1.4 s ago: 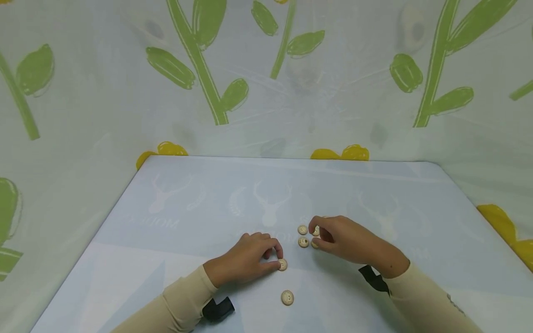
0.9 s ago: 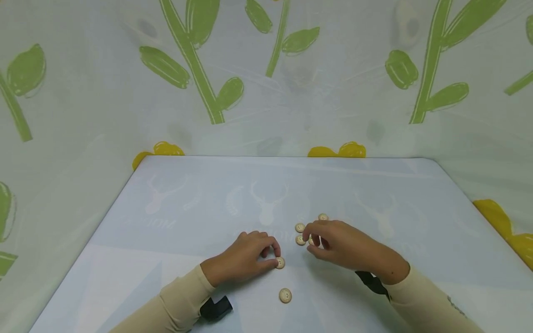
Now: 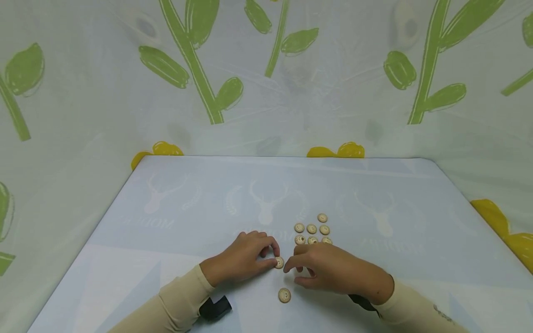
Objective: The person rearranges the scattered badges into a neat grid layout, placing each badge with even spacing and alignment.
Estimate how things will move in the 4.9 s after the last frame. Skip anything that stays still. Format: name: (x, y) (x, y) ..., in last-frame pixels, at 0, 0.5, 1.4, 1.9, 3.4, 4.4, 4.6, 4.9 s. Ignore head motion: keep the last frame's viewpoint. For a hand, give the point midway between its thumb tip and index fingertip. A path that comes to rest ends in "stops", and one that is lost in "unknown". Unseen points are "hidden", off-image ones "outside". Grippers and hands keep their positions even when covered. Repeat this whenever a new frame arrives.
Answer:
round wooden button badge: (284, 295) (284, 295) (284, 296) (284, 297) (291, 278) (307, 234) (308, 228) (310, 223)
right hand: (290, 280) (284, 294) (283, 300) (283, 301) (291, 281) (306, 238) (308, 233) (308, 228)

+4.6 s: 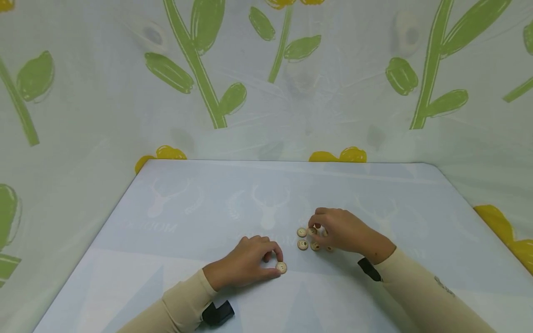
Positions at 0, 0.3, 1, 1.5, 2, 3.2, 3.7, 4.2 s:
round wooden button badge: (311, 232) (312, 227) (313, 221) stops
round wooden button badge: (281, 267) (282, 267) (280, 267) (281, 268) (281, 267) (292, 223) (299, 219) hidden
left hand: (279, 270) (280, 271) (279, 271) (279, 271) (279, 271) (290, 225) (297, 221) unknown
right hand: (310, 237) (310, 232) (310, 226) (310, 226) (311, 224) (322, 227) (321, 227) unknown

